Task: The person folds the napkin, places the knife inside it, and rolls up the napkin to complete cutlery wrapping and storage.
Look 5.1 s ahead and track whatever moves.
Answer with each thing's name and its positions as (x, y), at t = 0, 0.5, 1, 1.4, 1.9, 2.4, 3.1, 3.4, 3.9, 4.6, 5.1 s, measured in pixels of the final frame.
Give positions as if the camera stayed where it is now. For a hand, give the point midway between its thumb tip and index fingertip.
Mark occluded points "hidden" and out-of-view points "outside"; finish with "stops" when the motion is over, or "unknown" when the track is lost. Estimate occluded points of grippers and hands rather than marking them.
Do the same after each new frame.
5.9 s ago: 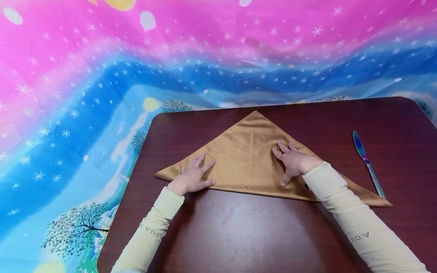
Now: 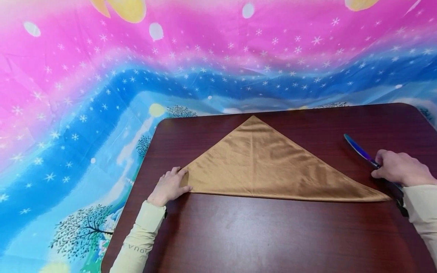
iridescent table knife: hidden hidden (367, 160) (360, 158) (352, 157) (343, 157) (329, 156) (324, 157) (318, 158) (304, 162) (295, 165)
left hand: (191, 179) (186, 178) (180, 179) stops

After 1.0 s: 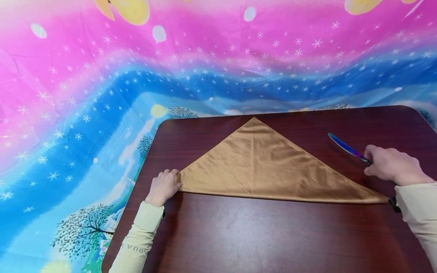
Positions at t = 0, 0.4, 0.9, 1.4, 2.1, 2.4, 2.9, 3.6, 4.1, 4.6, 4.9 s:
iridescent table knife: (367, 162) (361, 160) (352, 158) (343, 158) (330, 158) (325, 158) (318, 159) (305, 163) (296, 166) (287, 169) (283, 171)
right hand: (374, 166) (366, 165) (358, 164) (347, 163) (333, 161) (327, 161) (322, 162) (308, 163) (301, 167) (293, 170) (290, 172)

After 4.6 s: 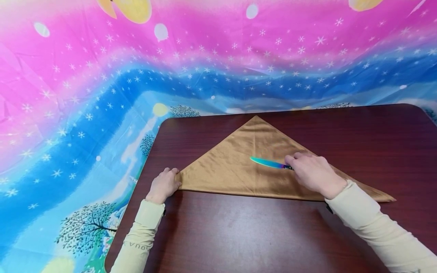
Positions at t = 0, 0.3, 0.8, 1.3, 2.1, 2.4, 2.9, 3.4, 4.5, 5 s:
iridescent table knife: (290, 168) (285, 170) (281, 174) (275, 176) (266, 181) (263, 184) (259, 187) stops
right hand: (295, 169) (292, 171) (287, 174) (281, 175) (272, 181) (270, 183) (266, 187) stops

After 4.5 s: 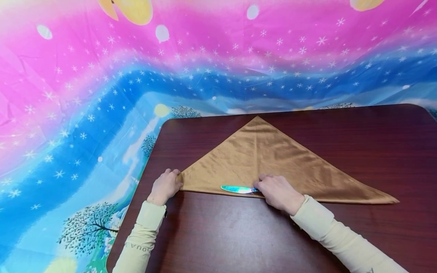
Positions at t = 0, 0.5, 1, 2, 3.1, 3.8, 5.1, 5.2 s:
left hand: (182, 180) (182, 180) (183, 180) (183, 180) (190, 182) (185, 182) (168, 186) (168, 186)
right hand: (264, 191) (266, 190) (284, 179) (323, 183) stops

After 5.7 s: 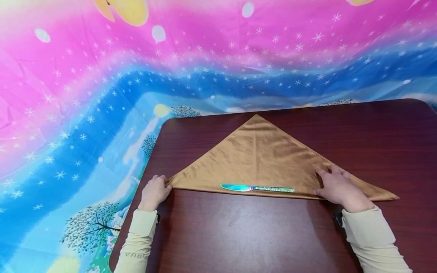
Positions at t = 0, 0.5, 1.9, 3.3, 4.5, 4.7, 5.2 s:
left hand: (169, 187) (170, 180) (180, 160) (196, 155) (209, 153) (211, 154) (219, 154)

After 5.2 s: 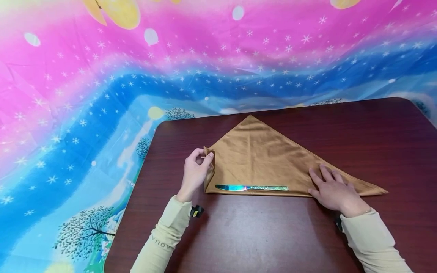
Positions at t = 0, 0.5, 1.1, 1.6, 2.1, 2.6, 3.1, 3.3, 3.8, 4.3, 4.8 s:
left hand: (213, 155) (221, 155) (233, 155) (244, 158) (253, 162) (263, 170) (271, 179) (273, 180) (274, 184) (276, 192) (277, 197)

